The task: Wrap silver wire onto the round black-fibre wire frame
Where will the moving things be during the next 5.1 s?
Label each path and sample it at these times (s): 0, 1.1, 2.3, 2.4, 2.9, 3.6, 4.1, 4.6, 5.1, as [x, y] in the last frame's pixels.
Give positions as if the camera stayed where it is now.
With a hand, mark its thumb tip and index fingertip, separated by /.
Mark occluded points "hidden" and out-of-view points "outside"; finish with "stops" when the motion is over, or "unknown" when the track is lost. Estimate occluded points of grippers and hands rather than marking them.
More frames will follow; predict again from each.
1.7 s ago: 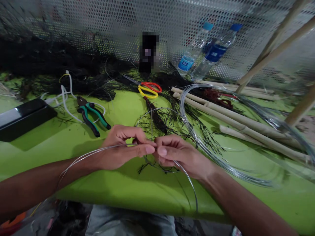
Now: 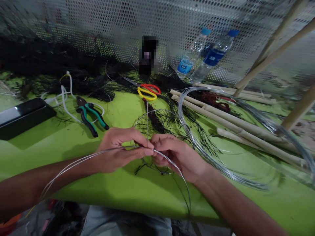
silver wire loop: [150, 149] [150, 142] [148, 143] [149, 141] [150, 146] [145, 145] [152, 142] [149, 142] [149, 144]
left hand: [152, 152]/[154, 150] [149, 143]/[147, 143] [148, 144]/[146, 143] [147, 141]/[146, 140] [148, 149]/[145, 147] [145, 148]/[142, 149] [150, 142]/[147, 143] [150, 143]/[146, 146] [151, 147]/[149, 146]
right hand: [153, 147]/[157, 149] [152, 145]/[152, 157] [157, 142]/[157, 148] [158, 145]/[157, 149] [155, 149]/[151, 147] [148, 143]/[154, 147] [152, 149]/[153, 144] [154, 143]/[151, 145] [158, 146]/[153, 152]

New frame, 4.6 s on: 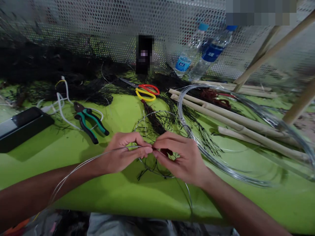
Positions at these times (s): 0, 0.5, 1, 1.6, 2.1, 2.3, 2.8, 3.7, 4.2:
silver wire loop: [150, 147] [151, 152] [148, 151] [148, 147] [151, 152] [151, 154] [149, 149] [153, 160] [148, 155]
left hand: [151, 149]/[147, 152] [152, 155]/[151, 152] [151, 155]/[151, 153] [152, 150]/[151, 152] [151, 156]/[152, 154] [150, 155]/[151, 155] [150, 151]/[148, 151] [151, 163]/[152, 161] [153, 158]/[151, 161]
right hand: [155, 149]/[152, 151] [159, 154]/[155, 160] [149, 160]/[157, 163] [154, 150]/[157, 157] [151, 146]/[151, 159] [153, 147]/[151, 171] [152, 151]/[149, 152] [157, 140]/[157, 163] [148, 165]/[162, 168]

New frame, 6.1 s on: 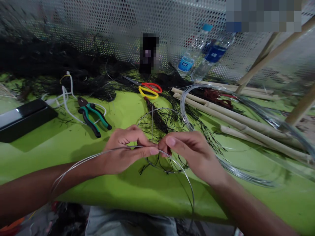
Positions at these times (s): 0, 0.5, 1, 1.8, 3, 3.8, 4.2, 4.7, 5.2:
silver wire loop: [157, 149] [154, 149] [152, 148] [153, 156] [155, 148] [153, 147] [155, 149] [154, 147] [154, 144]
left hand: [158, 148]/[153, 150] [161, 153]/[157, 153] [161, 150]/[155, 153] [160, 159]/[152, 162] [157, 149]/[156, 149] [154, 147]/[151, 152] [155, 148]/[149, 152] [152, 144]/[148, 149] [156, 142]/[145, 149]
right hand: [160, 141]/[160, 156] [155, 158]/[165, 166] [157, 153]/[168, 167] [160, 153]/[159, 167] [158, 151]/[157, 154] [155, 155]/[158, 160] [158, 151]/[160, 156] [158, 149]/[159, 154] [161, 145]/[155, 148]

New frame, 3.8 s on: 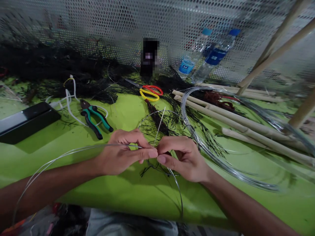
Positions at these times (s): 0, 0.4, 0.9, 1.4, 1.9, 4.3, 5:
silver wire loop: [154, 149] [155, 152] [154, 150] [154, 147] [148, 142] [131, 122] hidden
left hand: [154, 150]/[151, 155] [156, 150]/[149, 155] [153, 146]/[148, 152] [156, 145]/[145, 151] [137, 127]/[150, 126] [115, 123]/[111, 142] unknown
right hand: [156, 158]/[159, 163] [158, 154]/[160, 159] [158, 151]/[160, 156] [161, 148]/[155, 151] [158, 145]/[156, 149] unknown

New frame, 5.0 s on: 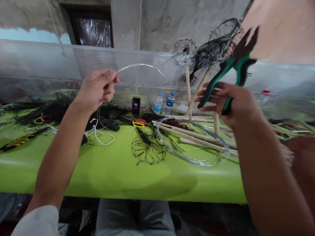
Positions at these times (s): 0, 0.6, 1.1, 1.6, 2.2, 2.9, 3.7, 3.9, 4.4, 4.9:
silver wire loop: [125, 68] [147, 124] [144, 133] [142, 129] [141, 129] [139, 128] [138, 128] [136, 125] [135, 126] [137, 129]
green and black pliers: [235, 66] [156, 135] [153, 144] [150, 145] [149, 143] [149, 143] [148, 143] [147, 142] [144, 138] [144, 140]
left hand: [120, 71]/[116, 82] [139, 129]/[139, 130] [139, 136]/[140, 133] [136, 134]/[144, 131] [137, 134]/[142, 131] [138, 133]/[137, 129] [136, 131]/[137, 133] [135, 127]/[134, 129] [133, 129]/[134, 129] [133, 131]/[136, 131]
right hand: [211, 93]/[203, 88] [152, 148]/[150, 139] [149, 157]/[147, 145] [148, 157]/[146, 150] [148, 155]/[148, 156] [148, 155]/[149, 157] [148, 155]/[148, 153] unknown

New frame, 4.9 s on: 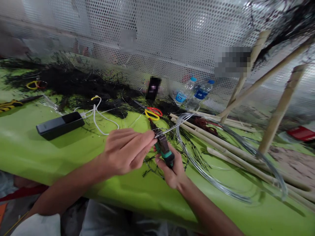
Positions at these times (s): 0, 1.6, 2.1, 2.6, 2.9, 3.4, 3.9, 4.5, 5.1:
silver wire loop: [159, 135] [170, 39] hidden hidden outside [126, 68] [153, 124] [150, 124] [151, 126]
green and black pliers: [163, 148] [208, 127] [176, 130] [168, 129] [182, 121] [196, 117] [164, 142] [162, 147] [162, 147]
round wire frame with black netting: [153, 163] [167, 160] [160, 160] [153, 157] stops
right hand: [156, 159]/[153, 143] [190, 134]/[195, 119] [170, 137]/[171, 124] [166, 136]/[168, 123] [177, 127]/[179, 120] [185, 124]/[185, 119] [159, 148]/[162, 130] [153, 154]/[155, 141] [153, 154]/[157, 142]

